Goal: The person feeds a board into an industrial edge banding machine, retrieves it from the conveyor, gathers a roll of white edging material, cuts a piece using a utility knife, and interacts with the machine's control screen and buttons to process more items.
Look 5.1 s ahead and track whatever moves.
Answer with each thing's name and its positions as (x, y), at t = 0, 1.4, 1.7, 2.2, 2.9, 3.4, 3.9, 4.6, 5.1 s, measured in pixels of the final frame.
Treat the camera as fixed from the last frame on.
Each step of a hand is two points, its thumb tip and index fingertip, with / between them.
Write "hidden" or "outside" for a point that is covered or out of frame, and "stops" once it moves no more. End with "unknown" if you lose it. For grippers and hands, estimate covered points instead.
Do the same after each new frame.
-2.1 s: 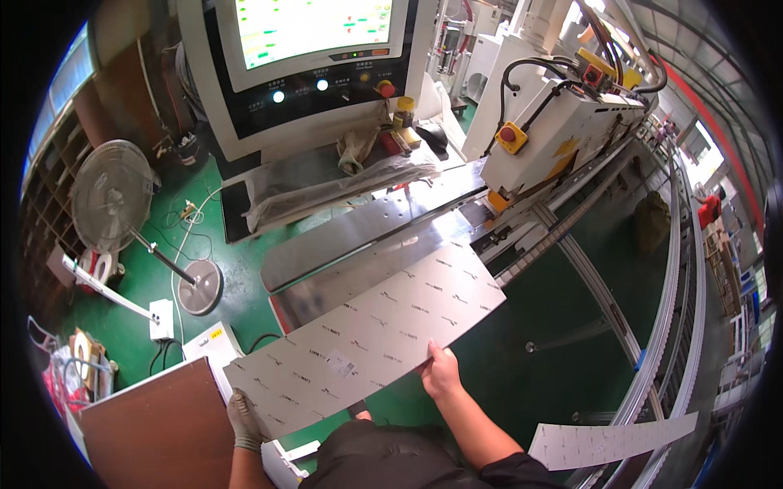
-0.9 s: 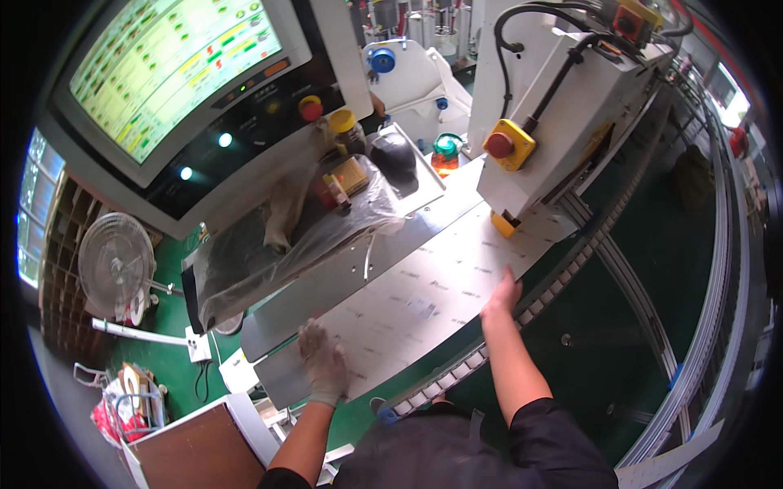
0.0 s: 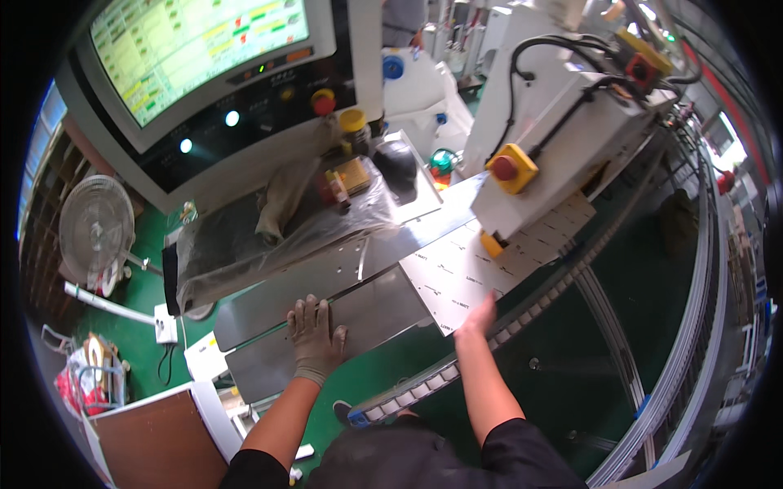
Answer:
left hand: (341, 330)/(324, 304) (203, 428)/(190, 426) (197, 433)/(183, 429) (199, 437)/(181, 430) (200, 391)/(199, 389) (212, 340)/(211, 348) (190, 256)/(192, 264) (224, 169)/(225, 175) (263, 141)/(266, 145)
right hand: (491, 290)/(479, 286) (255, 382)/(259, 377) (246, 340)/(243, 322) (240, 346)/(238, 328) (236, 350)/(234, 334) (216, 326)/(219, 324) (258, 317)/(263, 323) (262, 246)/(262, 250) (241, 262)/(239, 263)

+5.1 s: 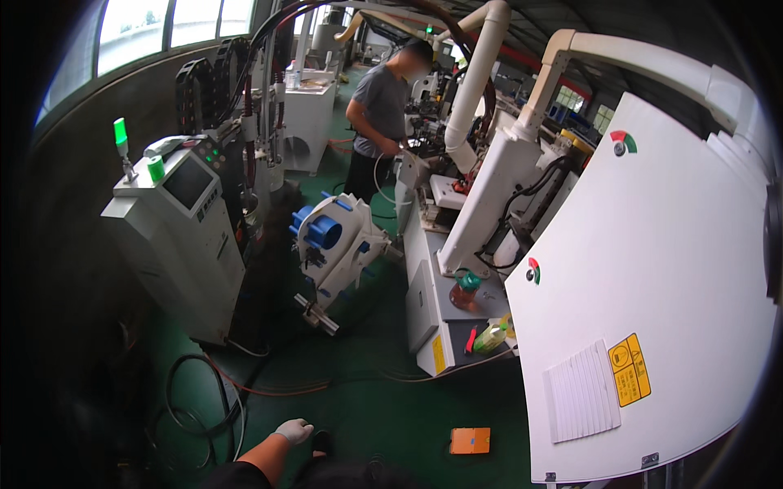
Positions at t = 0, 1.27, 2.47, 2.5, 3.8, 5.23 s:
left hand: (312, 426)/(306, 425) (286, 421)/(280, 421) (337, 382)/(331, 381) (343, 379)/(337, 378) outside unknown
right hand: outside (398, 453)/(398, 453) outside outside outside unknown

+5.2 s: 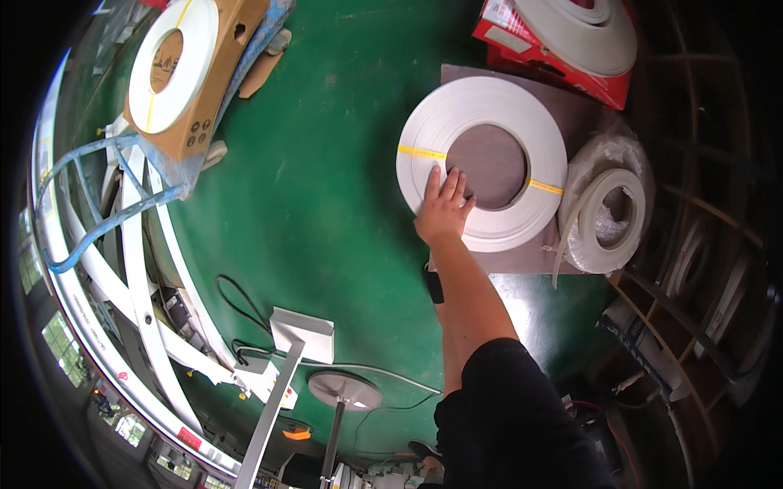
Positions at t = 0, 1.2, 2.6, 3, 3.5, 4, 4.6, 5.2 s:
roll of white edge banding: (482, 164) outside outside outside outside outside outside outside
yellow tape strip: (546, 187) hidden outside outside outside hidden hidden outside
left hand: (358, 483)/(358, 478) outside outside outside outside outside outside outside

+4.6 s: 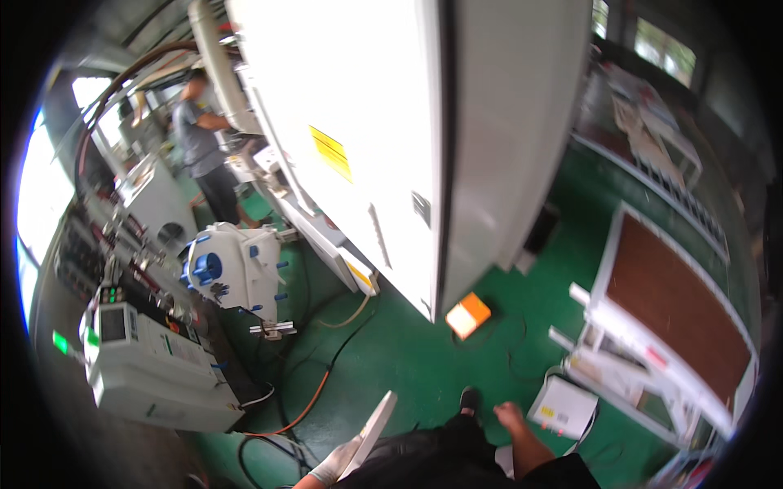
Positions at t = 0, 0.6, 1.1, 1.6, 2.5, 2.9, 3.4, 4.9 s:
roll of white edge banding: (369, 434) (315, 424) (283, 374) (251, 292) (332, 229) (326, 212) stops
red utility knife: (377, 242) (377, 242) (377, 242) (377, 245) (339, 301) (337, 257) (327, 244) (328, 229)
yellow tape strip: hidden (307, 418) hidden hidden (321, 245) (324, 213) (320, 210) (326, 201)
left hand: (357, 444)/(364, 438) (303, 421)/(322, 431) (273, 379)/(286, 390) (244, 296)/(249, 304) (335, 212)/(340, 223) (321, 222)/(328, 215) (315, 224)/(320, 224) (317, 215)/(322, 218)
right hand: (495, 407)/(500, 413) (405, 352)/(409, 350) (375, 268)/(383, 258) (380, 263)/(389, 258) (334, 314)/(336, 317) (334, 269)/(338, 270) (322, 255)/(326, 258) (327, 241)/(334, 238)

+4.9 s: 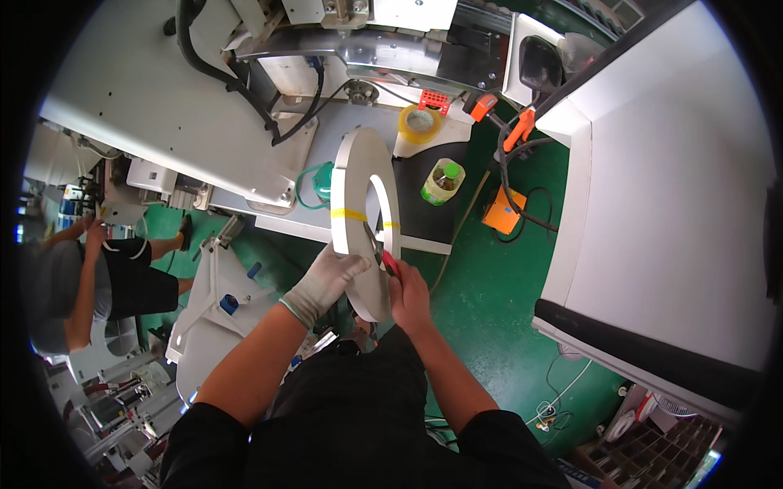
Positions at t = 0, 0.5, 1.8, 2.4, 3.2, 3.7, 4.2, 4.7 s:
roll of white edge banding: (367, 225) (377, 222) (371, 213) (362, 218) (374, 210) (363, 210) (365, 212) (327, 293)
red utility knife: (389, 262) (391, 248) (432, 254) (424, 284) (390, 288) (398, 297) (409, 292) (445, 318)
yellow tape strip: (349, 214) (365, 227) (356, 208) (342, 203) (383, 141) (366, 135) (359, 119) (360, 245)
left hand: (370, 263)/(360, 248) (382, 278)/(374, 252) (360, 263)/(355, 244) (350, 250)/(359, 243) (371, 217)/(384, 212) (359, 187)/(374, 193) (373, 197)/(388, 202) (345, 353)/(347, 285)
right hand: (392, 277)/(394, 262) (387, 252)/(383, 248) (425, 255)/(421, 257) (430, 271)/(423, 275) (394, 288)/(387, 292) (404, 301)/(397, 302) (412, 291)/(411, 289) (441, 320)/(447, 311)

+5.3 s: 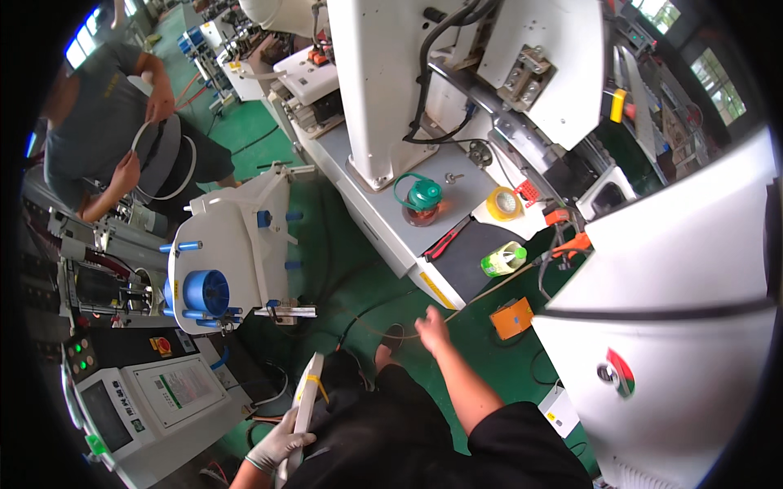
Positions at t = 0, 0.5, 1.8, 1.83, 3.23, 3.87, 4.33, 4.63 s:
roll of white edge banding: (301, 416) (390, 447) (664, 391) (664, 389) (672, 385) hidden hidden hidden
yellow tape strip: (317, 384) (395, 426) (649, 414) (648, 415) (671, 386) (648, 338) (666, 243) (646, 226)
left hand: (315, 440)/(305, 409) (375, 470)/(376, 445) (641, 409)/(652, 404) (642, 409)/(653, 403) (668, 356)/(671, 367) (665, 349)/(667, 362) (660, 322)/(653, 339) (658, 305)/(650, 320)
right hand: (417, 322)/(430, 309) (428, 426)/(432, 413) (648, 424)/(650, 412) (648, 424)/(650, 412) (673, 378)/(670, 385) (652, 319)/(640, 323) (667, 221)/(661, 229) (644, 211)/(638, 216)

